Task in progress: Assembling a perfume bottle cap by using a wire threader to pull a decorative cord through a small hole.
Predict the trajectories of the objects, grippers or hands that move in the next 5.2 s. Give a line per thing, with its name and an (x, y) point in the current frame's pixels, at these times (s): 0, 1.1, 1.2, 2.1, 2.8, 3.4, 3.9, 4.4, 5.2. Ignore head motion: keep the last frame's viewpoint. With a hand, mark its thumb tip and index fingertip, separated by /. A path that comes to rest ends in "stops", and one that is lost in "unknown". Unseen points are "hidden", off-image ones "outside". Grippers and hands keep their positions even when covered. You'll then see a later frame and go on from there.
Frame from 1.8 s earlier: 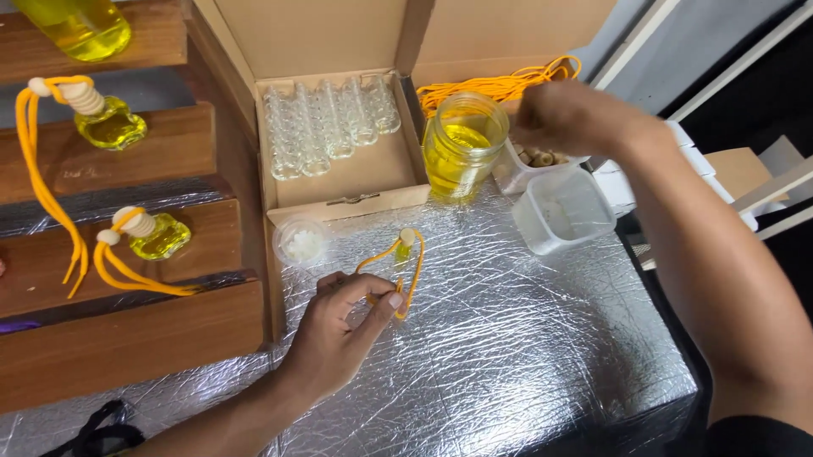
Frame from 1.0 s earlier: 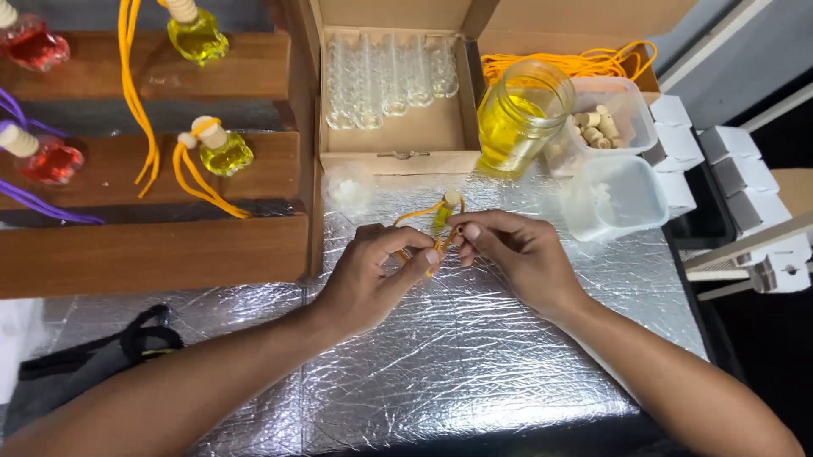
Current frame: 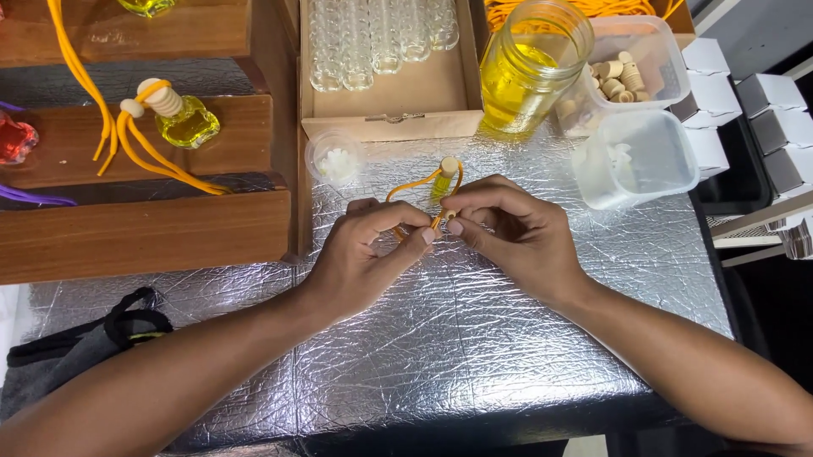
small yellow perfume bottle with wooden cap: (443, 180) (443, 180) (443, 180) (443, 180) (443, 180) (443, 180) (443, 180) (420, 166) (417, 166)
orange cord: (434, 221) (436, 223) (435, 223) (436, 218) (439, 216) (443, 219) (455, 226) (456, 210) (422, 238)
small wooden bead: (450, 215) (445, 224) (445, 224) (441, 225) (442, 227) (445, 231) (444, 233) (444, 210) hidden
left hand: (426, 234)/(438, 240) (429, 241)/(436, 250) (430, 243)/(436, 251) (430, 235)/(439, 235) (433, 237)/(441, 237) (435, 242)/(445, 233) (437, 243)/(448, 232) (417, 221)/(423, 183) (426, 230)/(447, 251)
right hand: (452, 225)/(444, 200) (449, 234)/(449, 215) (450, 234)/(448, 217) (460, 219)/(450, 210) (454, 224)/(448, 221) (458, 220)/(452, 222) (483, 205)/(476, 205) (504, 208)/(505, 203) (466, 193)/(443, 167)

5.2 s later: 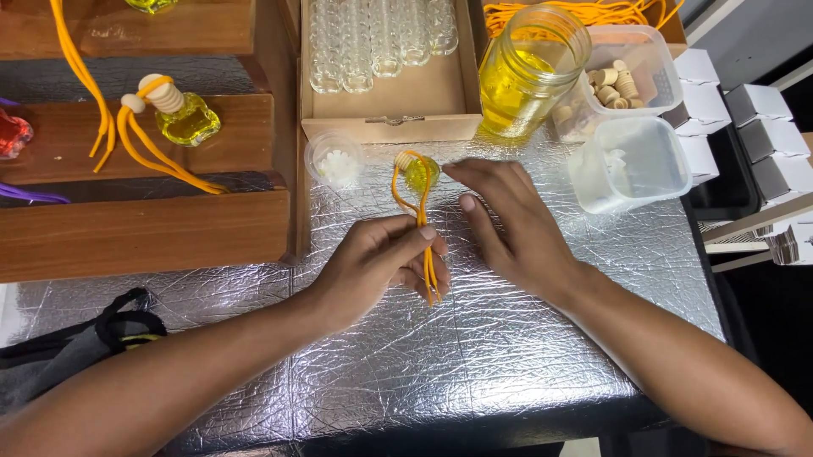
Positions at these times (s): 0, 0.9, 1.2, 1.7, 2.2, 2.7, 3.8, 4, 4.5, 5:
small yellow perfume bottle with wooden cap: (418, 170) (427, 181) (429, 187) (444, 198) (449, 183) (452, 179) stops
orange cord: (424, 241) (428, 247) (428, 247) (427, 250) (440, 242) (447, 239) (449, 229) (450, 227) (445, 233) (447, 234)
small wooden bead: hidden hidden hidden hidden (439, 251) (445, 251) (456, 254) (455, 246) (448, 256) (447, 250)
left hand: (429, 234)/(448, 255) (433, 242)/(450, 260) (434, 244)/(452, 262) (433, 241)/(450, 260) (444, 269)/(462, 253) (449, 268)/(459, 271) (453, 270)/(459, 280) (450, 261)/(458, 265) (443, 264)/(456, 274) (452, 266)/(461, 278)
right hand: (469, 197)/(446, 172) (438, 202)/(448, 180) (445, 208)/(447, 129) (454, 205)/(442, 184) (464, 189)/(449, 163) (448, 200)/(457, 151) (452, 236)/(450, 249) (457, 233)/(449, 245) (453, 245)/(442, 246) (440, 262)/(438, 257)

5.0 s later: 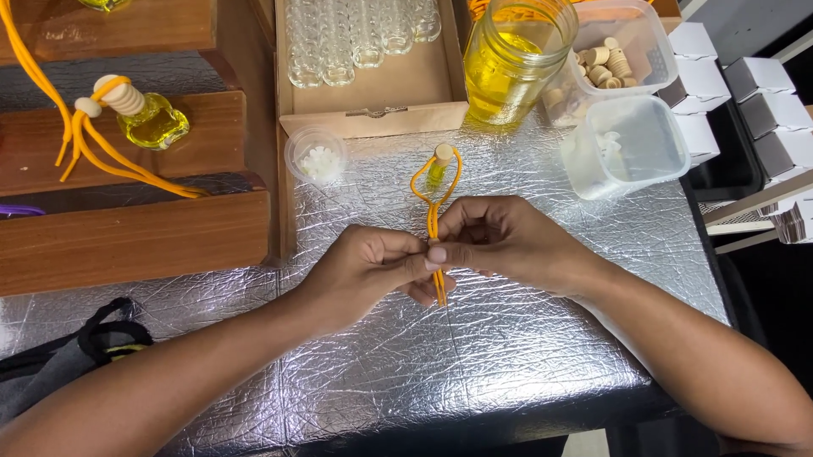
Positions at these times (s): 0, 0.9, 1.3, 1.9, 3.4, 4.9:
small yellow perfume bottle with wooden cap: (437, 166) (437, 166) (437, 166) (437, 166) (429, 203) (426, 201)
orange cord: (433, 228) (447, 235) (438, 230) (436, 220) (427, 266) (399, 271)
small wooden bead: (434, 245) (449, 192) (440, 198) (447, 180) (434, 226) (426, 222)
left hand: (439, 261)/(450, 273) (447, 262)/(460, 273) (443, 242)/(454, 264) (437, 236)/(449, 257) (429, 246)/(433, 254) (414, 234)/(423, 240)
right hand: (426, 258)/(426, 252) (448, 202)/(442, 203) (439, 204)/(434, 208) (468, 167)/(470, 161) (436, 226)/(425, 189) (427, 221)/(428, 183)

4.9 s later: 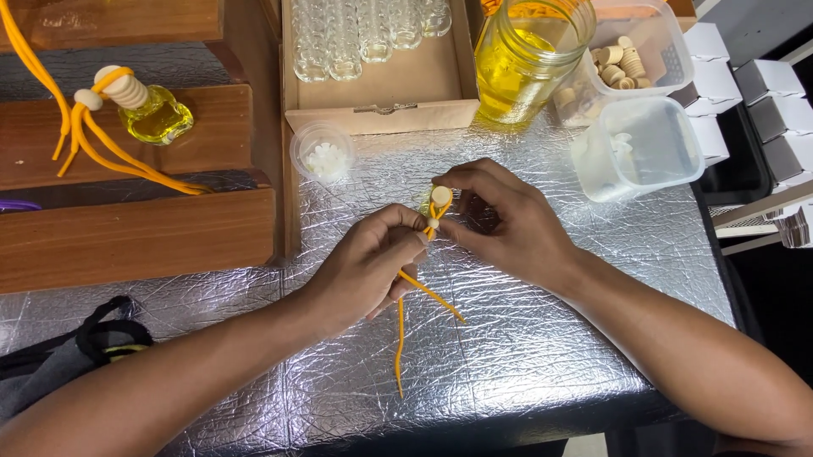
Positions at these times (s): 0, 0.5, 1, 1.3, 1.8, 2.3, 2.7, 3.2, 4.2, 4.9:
small yellow perfume bottle with wooden cap: (437, 203) (437, 206) (437, 212) (435, 212) (435, 214) (435, 217) (437, 218) (426, 218) (430, 227) (431, 229)
orange cord: (406, 274) (416, 281) (406, 305) (381, 326) (377, 325) (368, 327) (369, 324) (364, 317) (361, 324) (362, 324)
small wooden bead: (433, 223) (428, 220) (420, 217) (420, 218) (425, 213) (426, 215) (429, 215) (411, 211) (419, 222) (420, 223)
left hand: (423, 237)/(431, 242) (421, 228)/(422, 239) (409, 220)/(412, 228) (413, 227)/(420, 236) (418, 220)/(427, 230) (414, 223)/(424, 225) (410, 225)/(423, 227) (400, 224)/(409, 226) (413, 230)/(412, 230) (418, 231)/(417, 232)
right hand: (436, 223)/(437, 184) (437, 232)/(441, 195) (441, 221)/(433, 200) (440, 218)/(430, 197) (441, 221)/(429, 200) (438, 227)/(430, 208) (438, 229)/(434, 215) (434, 236)/(427, 212) (432, 241)/(430, 224) (430, 241)/(428, 220)

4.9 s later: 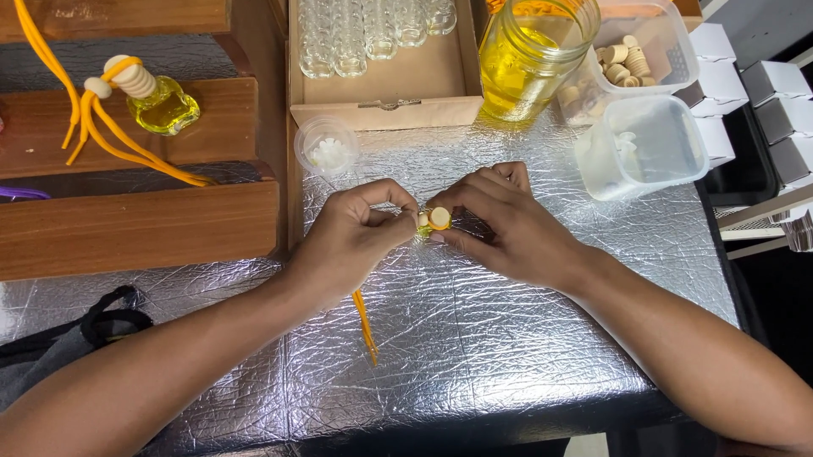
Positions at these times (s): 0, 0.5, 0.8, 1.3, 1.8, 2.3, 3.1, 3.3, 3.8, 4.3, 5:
small yellow perfume bottle with wooden cap: (433, 223) (450, 185) (465, 160) (433, 220) (433, 215) (433, 217) (459, 176) (466, 161) (458, 151) (442, 132) (442, 132)
orange cord: (362, 311) (370, 288) (395, 170) (382, 232) (381, 222) (383, 222) (417, 197) (406, 168) stops
small wooden bead: (423, 218) (438, 183) (459, 146) (420, 215) (420, 212) (422, 216) (448, 171) (457, 153) (449, 145) (430, 123) (430, 123)
left hand: (420, 225)/(420, 226) (412, 206)/(419, 211) (392, 198)/(401, 164) (422, 220)/(420, 192) (416, 226)/(414, 226) (420, 228)/(416, 232) (402, 216)/(415, 213) (402, 230)/(416, 174) (430, 226)/(445, 193) (431, 211)/(437, 159) (437, 218)/(443, 201)
right hand: (432, 236)/(431, 215) (451, 202)/(454, 177) (467, 176)/(475, 157) (436, 246)/(433, 216) (439, 237)/(440, 206) (438, 231)/(437, 214) (461, 189)/(465, 166) (470, 179)/(476, 155) (462, 167)/(469, 138) (469, 161)/(461, 141) (475, 175)/(462, 167)

